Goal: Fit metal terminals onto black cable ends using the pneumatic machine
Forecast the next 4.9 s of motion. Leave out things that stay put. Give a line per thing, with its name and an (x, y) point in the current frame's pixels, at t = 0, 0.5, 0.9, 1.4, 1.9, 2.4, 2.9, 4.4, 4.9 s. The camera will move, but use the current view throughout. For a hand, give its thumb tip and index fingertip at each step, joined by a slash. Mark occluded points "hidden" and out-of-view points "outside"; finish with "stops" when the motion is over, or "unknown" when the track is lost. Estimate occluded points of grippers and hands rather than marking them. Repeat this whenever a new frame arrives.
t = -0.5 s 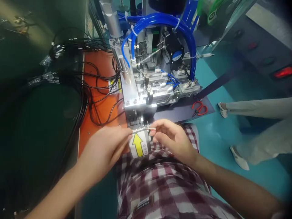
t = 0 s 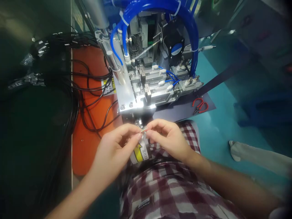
black cable with stripped wire end: (97, 130) (95, 129) (91, 130) (94, 131) (94, 130) (95, 131) (95, 131) stops
left hand: (143, 135)/(143, 137) (135, 131)/(135, 143) (132, 130)/(133, 139) (138, 137)/(133, 142) (134, 132)/(133, 135) (138, 136)/(136, 139) (138, 137)/(136, 138) (136, 133)/(133, 139) (136, 133)/(132, 138)
right hand: (144, 133)/(146, 134) (143, 127)/(145, 129) (140, 127)/(140, 128) (138, 132)/(140, 134) (135, 138)/(138, 141) (137, 132)/(143, 135) (134, 144)/(142, 137) (136, 133)/(139, 137) (137, 127)/(141, 135)

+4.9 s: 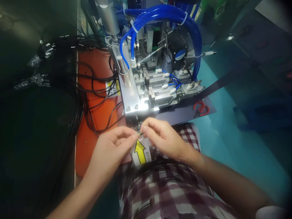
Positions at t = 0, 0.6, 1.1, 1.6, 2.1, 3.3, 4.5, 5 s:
left hand: (141, 134)/(136, 139) (141, 134)/(137, 140) (139, 131)/(135, 140) (139, 132)/(135, 140) (139, 132)/(135, 140) (135, 130)/(141, 126) stops
right hand: (141, 129)/(145, 136) (139, 136)/(142, 136) (133, 138)/(142, 135) (138, 134)/(142, 137) (142, 129)/(143, 134) (145, 122)/(151, 126) (145, 120)/(149, 127) (145, 119)/(151, 128)

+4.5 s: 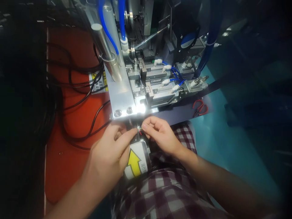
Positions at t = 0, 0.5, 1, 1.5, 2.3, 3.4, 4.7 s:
right hand: (141, 125)/(146, 132) (141, 124)/(148, 134) (141, 129)/(144, 132) (142, 128)/(145, 132) (141, 126)/(144, 131) (143, 131)/(145, 132) (143, 120)/(144, 131)

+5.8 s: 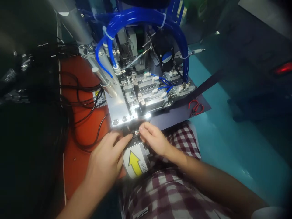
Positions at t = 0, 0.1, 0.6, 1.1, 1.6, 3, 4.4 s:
black cable with stripped wire end: (88, 146) (89, 147) (85, 148) (84, 148) (82, 152) (102, 139) (88, 133)
left hand: (120, 143)/(130, 137) (120, 144)/(130, 136) (121, 143)/(131, 137) (121, 143)/(130, 136) (120, 143)/(129, 137) (109, 152)/(105, 142) (43, 208)/(36, 216)
right hand: (139, 128)/(142, 136) (138, 129)/(142, 136) (142, 124)/(144, 134) (138, 129)/(143, 136) (139, 130)/(143, 136) (163, 139)/(164, 144) (176, 148)/(181, 151)

